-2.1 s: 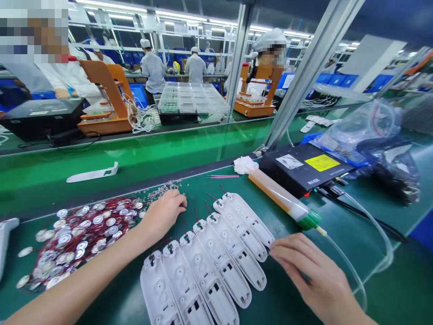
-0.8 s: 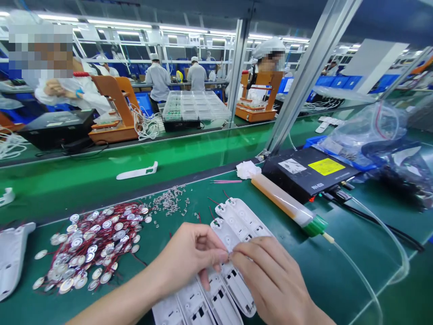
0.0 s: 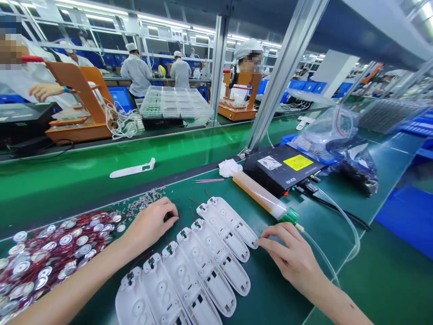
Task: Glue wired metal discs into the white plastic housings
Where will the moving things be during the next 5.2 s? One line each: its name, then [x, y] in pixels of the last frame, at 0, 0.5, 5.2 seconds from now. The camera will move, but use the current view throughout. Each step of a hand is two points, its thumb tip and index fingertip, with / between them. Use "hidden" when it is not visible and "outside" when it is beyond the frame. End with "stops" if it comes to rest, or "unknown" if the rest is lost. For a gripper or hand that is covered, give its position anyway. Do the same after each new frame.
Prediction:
pink tweezers: [209, 181] [209, 181] [215, 169]
left hand: [175, 213]/[175, 218] [171, 203]/[171, 205] [232, 246]/[246, 226]
right hand: [271, 238]/[259, 243] [268, 236]/[256, 240] [221, 174]/[216, 170]

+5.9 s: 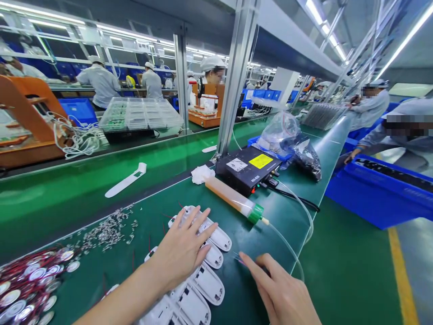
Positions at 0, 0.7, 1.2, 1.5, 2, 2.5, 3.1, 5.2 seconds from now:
pink tweezers: [241, 260] [233, 264] [227, 267] [228, 278] [230, 297] [232, 298] [216, 311] outside
left hand: [211, 243]/[219, 224] [213, 243]/[219, 224] [214, 243]/[219, 224] [213, 243]/[219, 225] [211, 274]/[219, 245] [208, 275]/[214, 247] [207, 263]/[213, 239] [178, 310]/[189, 273]
right hand: [265, 272]/[243, 253] [257, 261]/[235, 242] [250, 285]/[230, 261] [252, 284]/[226, 260] outside/[234, 289] outside/[233, 291] outside/[221, 302] outside

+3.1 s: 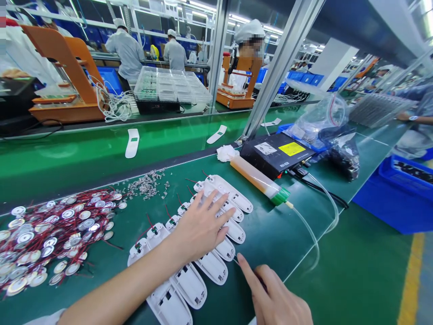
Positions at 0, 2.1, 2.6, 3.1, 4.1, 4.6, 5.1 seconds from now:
amber glue syringe with green cap: [258, 179] [258, 179] [258, 179] [258, 179] [258, 179] [261, 182] [262, 147]
pink tweezers: [237, 262] [215, 292] [237, 277] [261, 261] [306, 193] stops
left hand: [230, 226]/[236, 209] [205, 253]/[215, 230] [206, 250]/[214, 229] [205, 248]/[213, 228] unknown
right hand: [257, 286]/[241, 257] [236, 318]/[217, 286] unknown

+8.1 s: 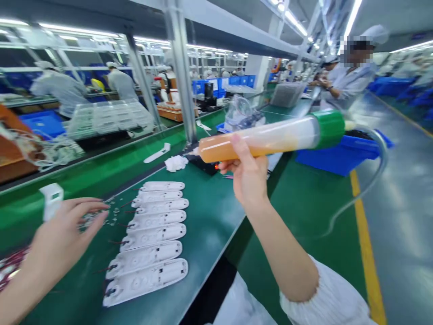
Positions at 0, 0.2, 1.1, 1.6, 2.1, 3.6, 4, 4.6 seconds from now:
amber glue syringe with green cap: [269, 140] [225, 137] [175, 156] [175, 158] [176, 155] [181, 154] [178, 160] [174, 165]
left hand: [106, 208]/[108, 209] [127, 197]/[131, 193] [150, 192]/[154, 195] [151, 192]/[153, 195] [150, 192]/[152, 195] [150, 192]/[152, 193] [143, 204]/[147, 193] [145, 206]/[149, 195]
right hand: [232, 139]/[227, 146] [197, 144]/[199, 150] [162, 168]/[169, 169] [160, 172]/[167, 169] [161, 170]/[168, 170] [167, 164]/[174, 163] [167, 172]/[173, 168] [160, 183]/[168, 175]

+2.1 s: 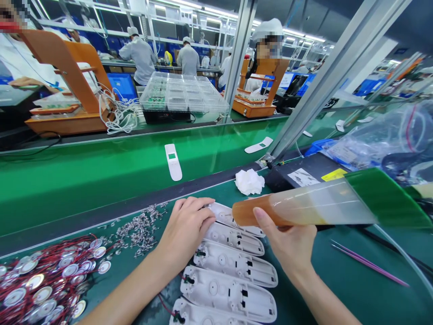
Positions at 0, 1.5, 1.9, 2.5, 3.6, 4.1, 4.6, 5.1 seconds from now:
amber glue syringe with green cap: [318, 205] [332, 207] [329, 223] [308, 224] [308, 217] [315, 214] [337, 258] [323, 256]
left hand: [212, 215]/[214, 221] [212, 215]/[215, 219] [201, 232]/[210, 219] [201, 234]/[211, 221] [202, 235]/[210, 222] [201, 235]/[210, 221] [207, 263]/[217, 241] [206, 264]/[217, 245]
right hand: [255, 205]/[260, 205] [270, 199]/[275, 198] [274, 220]/[278, 210] [248, 227]/[259, 214] [247, 219]/[255, 216] [254, 221]/[262, 221] [283, 248]/[288, 234] [262, 248]/[275, 239]

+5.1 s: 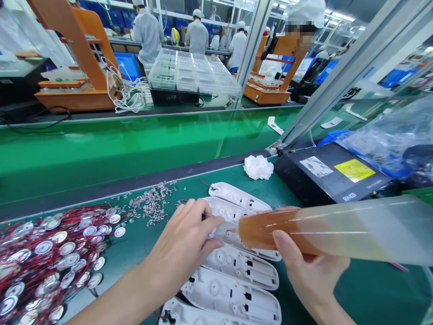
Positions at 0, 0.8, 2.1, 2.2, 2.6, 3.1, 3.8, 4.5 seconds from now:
amber glue syringe with green cap: [338, 231] [342, 219] [348, 218] [362, 228] [349, 262] [337, 252] [344, 248] [344, 252]
left hand: [213, 238]/[225, 221] [212, 236]/[225, 221] [213, 236]/[224, 220] [214, 237]/[224, 217] [204, 264]/[216, 243] [204, 259]/[216, 241] stops
right hand: [274, 222]/[286, 216] [278, 219]/[285, 229] [284, 218]/[288, 221] [320, 220]/[315, 216] [277, 255]/[286, 240] [268, 247]/[280, 238] [276, 244]/[284, 245] [273, 247]/[282, 235]

